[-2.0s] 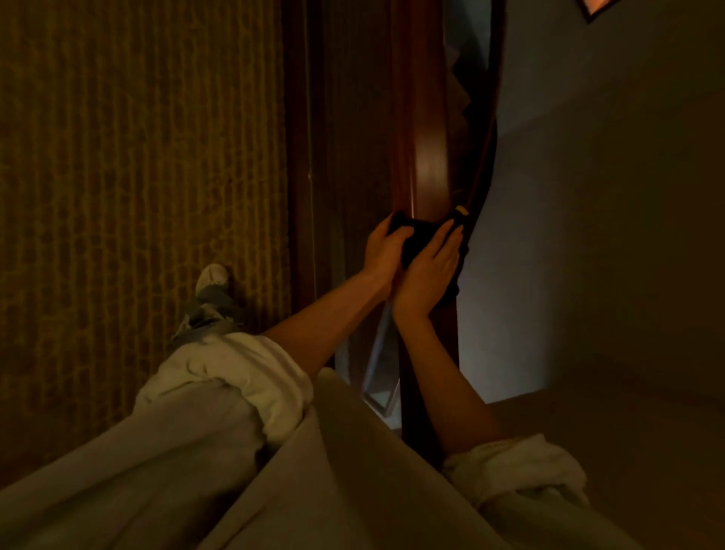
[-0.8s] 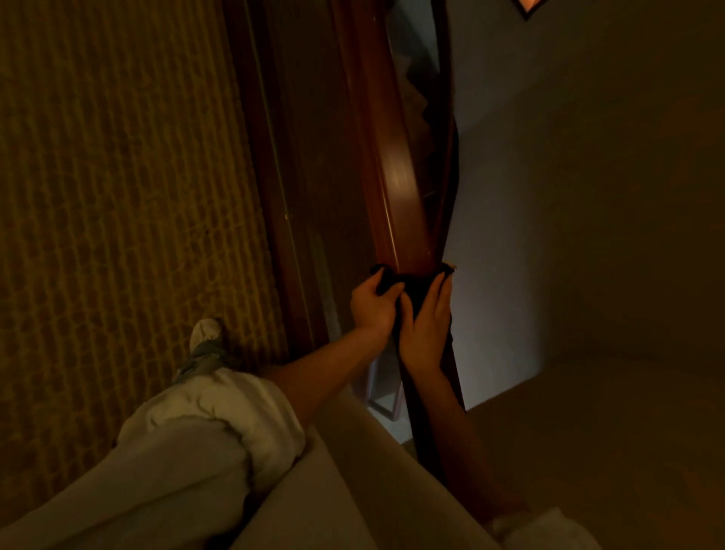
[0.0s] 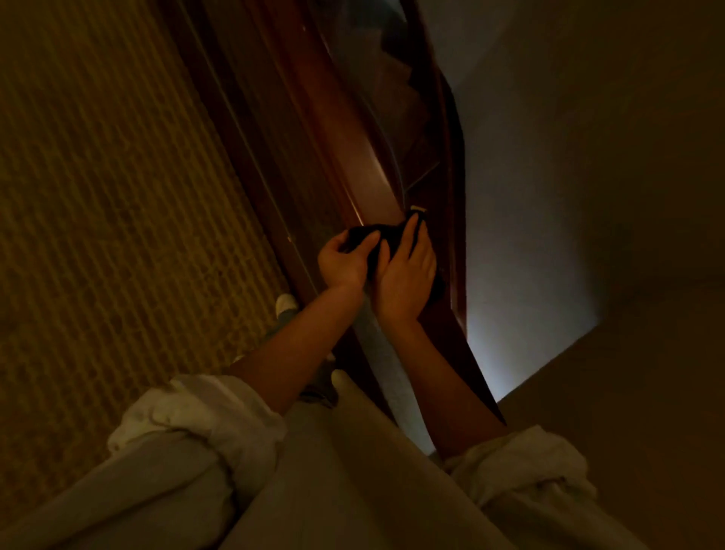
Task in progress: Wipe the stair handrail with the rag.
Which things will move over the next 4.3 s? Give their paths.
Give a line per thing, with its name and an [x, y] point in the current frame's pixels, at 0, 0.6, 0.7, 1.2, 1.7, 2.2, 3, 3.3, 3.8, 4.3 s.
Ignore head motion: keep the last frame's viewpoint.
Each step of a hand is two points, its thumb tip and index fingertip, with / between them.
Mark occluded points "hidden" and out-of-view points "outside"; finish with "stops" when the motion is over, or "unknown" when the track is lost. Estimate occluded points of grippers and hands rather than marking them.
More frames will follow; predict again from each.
black cleaning rag: [387, 240] [401, 293] [402, 283] [409, 277] [391, 248] [383, 226] [359, 181] [370, 216] [356, 193] [357, 191]
left hand: [376, 237]/[357, 235] [396, 286]/[379, 286] [398, 270]/[385, 277] [402, 282]/[393, 280] [376, 242]/[374, 265] [376, 217]/[363, 232] [348, 198]/[326, 188] [348, 230]/[344, 217] [340, 212]/[334, 199] [333, 214]/[332, 203]
right hand: [387, 237]/[414, 223] [433, 257]/[431, 259] [433, 240]/[422, 254] [435, 249]/[422, 266] [413, 221]/[410, 218] [401, 203]/[403, 194] [346, 168]/[381, 144] [347, 219]/[386, 186] [341, 192]/[370, 162] [339, 195]/[370, 160]

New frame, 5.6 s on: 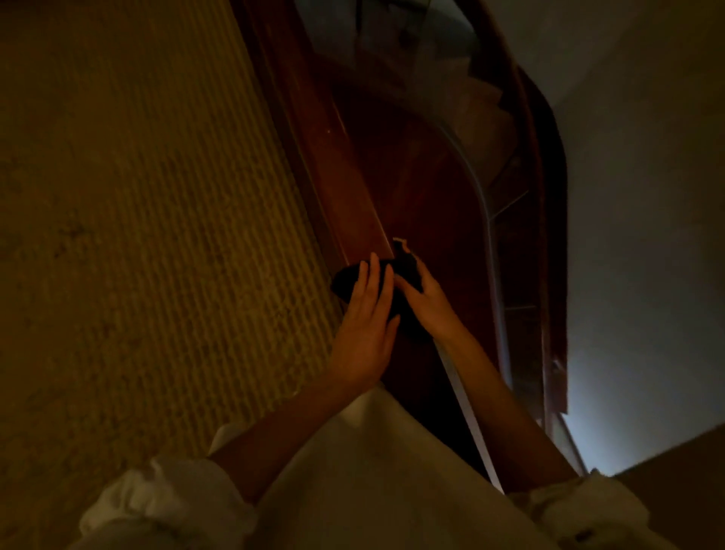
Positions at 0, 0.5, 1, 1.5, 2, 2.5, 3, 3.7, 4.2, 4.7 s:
black cleaning rag: [387, 286] [389, 282] [367, 237] [362, 217] [349, 194] [368, 238] [361, 244] [353, 198] [338, 187] [333, 178]
left hand: [397, 310]/[383, 267] [388, 303]/[378, 265] [355, 248]/[352, 220] [350, 232]/[350, 203] [337, 208]/[339, 178] [348, 247]/[324, 216] [343, 246]/[339, 243] [338, 191]/[327, 198] [329, 192]/[312, 180] [315, 176]/[317, 174]
right hand: [392, 279]/[395, 251] [385, 264]/[395, 234] [364, 217]/[374, 196] [362, 200]/[365, 182] [344, 169]/[354, 161] [365, 230]/[400, 208] [342, 234]/[386, 219] [320, 182]/[366, 171] [320, 187]/[348, 156] [309, 161]/[356, 146]

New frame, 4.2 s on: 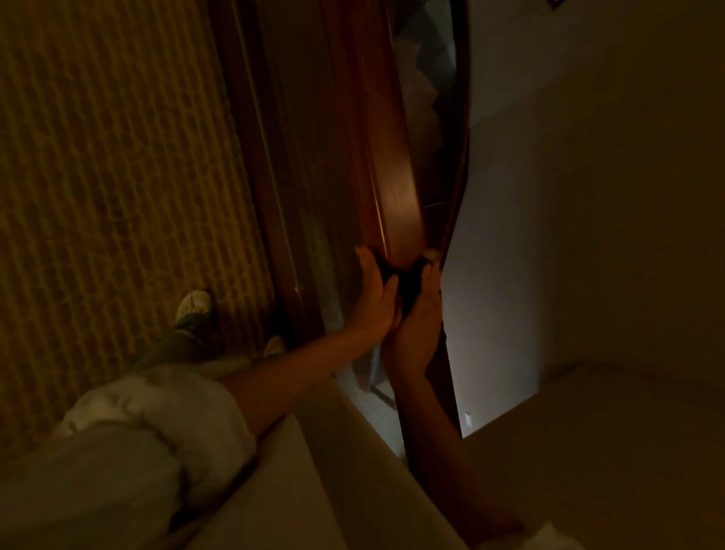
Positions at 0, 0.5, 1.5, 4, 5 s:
black cleaning rag: [409, 284] [405, 273] [451, 226] [413, 198] [389, 114]
left hand: [391, 280]/[363, 250] [381, 261]/[367, 243] [372, 200]/[350, 186] [356, 190]/[329, 177] [366, 191]/[351, 183]
right hand: [398, 287]/[431, 261] [398, 262]/[437, 246] [487, 217]/[491, 198] [400, 185]/[410, 157] [380, 96]/[408, 83]

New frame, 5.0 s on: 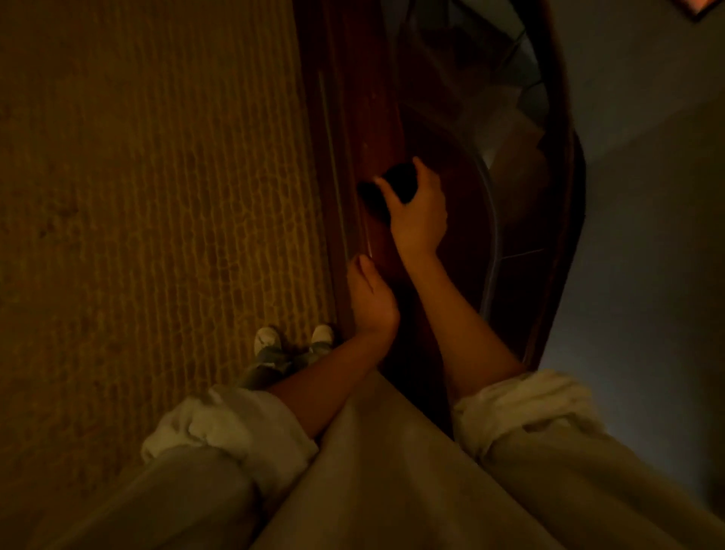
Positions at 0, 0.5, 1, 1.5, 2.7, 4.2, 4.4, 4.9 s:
black cleaning rag: [392, 188] [401, 293] [381, 245] [370, 181] [363, 154] [347, 74] [363, 162] [383, 193]
left hand: [365, 264]/[358, 253] [342, 276]/[372, 281] [330, 270]/[368, 281] [303, 250]/[344, 258] [305, 186]/[338, 201] [299, 163]/[320, 180] [309, 180]/[327, 188] [331, 147]/[336, 163]
right hand: [375, 175]/[416, 156] [365, 312]/[421, 259] [365, 289]/[377, 226] [354, 221]/[362, 163] [352, 202]/[337, 146] [347, 104]/[333, 80] [351, 184]/[343, 158] [360, 226]/[392, 170]

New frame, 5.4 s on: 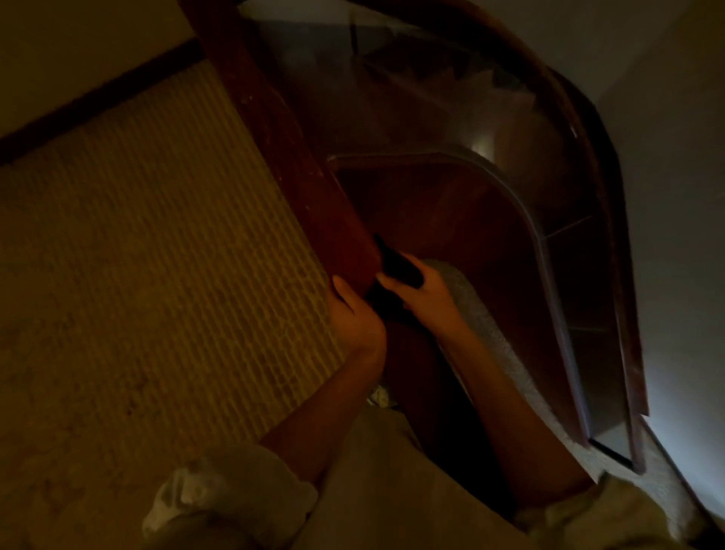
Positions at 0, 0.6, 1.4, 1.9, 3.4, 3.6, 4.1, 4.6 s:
black cleaning rag: [394, 279] [372, 254] [339, 190] [336, 186] [358, 319] [348, 303] [294, 203] [345, 269]
left hand: [336, 268]/[323, 270] [350, 283]/[330, 281] [333, 281]/[324, 275] [333, 280]/[322, 275] [307, 313]/[333, 304] [313, 297]/[305, 293] [306, 206]/[274, 205] [343, 258]/[345, 252]
right hand: [377, 278]/[380, 254] [346, 257]/[360, 241] [317, 194]/[328, 184] [321, 173]/[327, 175] [336, 285]/[382, 257] [352, 272]/[361, 262] [387, 252]/[386, 259] [380, 257]/[385, 251]

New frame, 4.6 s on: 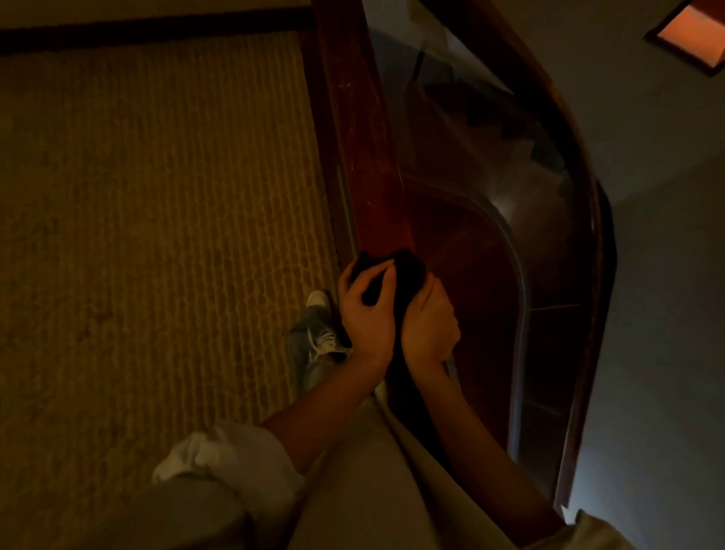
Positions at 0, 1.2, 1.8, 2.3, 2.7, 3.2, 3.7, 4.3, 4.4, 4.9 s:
black cleaning rag: [387, 277] [372, 237] [382, 285] [381, 282] [379, 257] [374, 232] [370, 232] [383, 271] [379, 261] [429, 195]
left hand: [392, 266]/[390, 261] [386, 228]/[355, 222] [403, 276]/[376, 272] [398, 278]/[373, 273] [398, 251]/[370, 242] [394, 221]/[356, 212] [385, 223]/[367, 225] [403, 284]/[359, 180] [403, 284]/[357, 163] [331, 170]/[330, 187]
right hand: [422, 277]/[424, 273] [432, 281]/[423, 288] [433, 280]/[422, 288] [421, 272]/[423, 278] [421, 273]/[424, 276] [428, 281]/[425, 289] [424, 279]/[429, 284] [368, 262]/[373, 234] [375, 249]/[379, 238] [431, 165]/[448, 171]

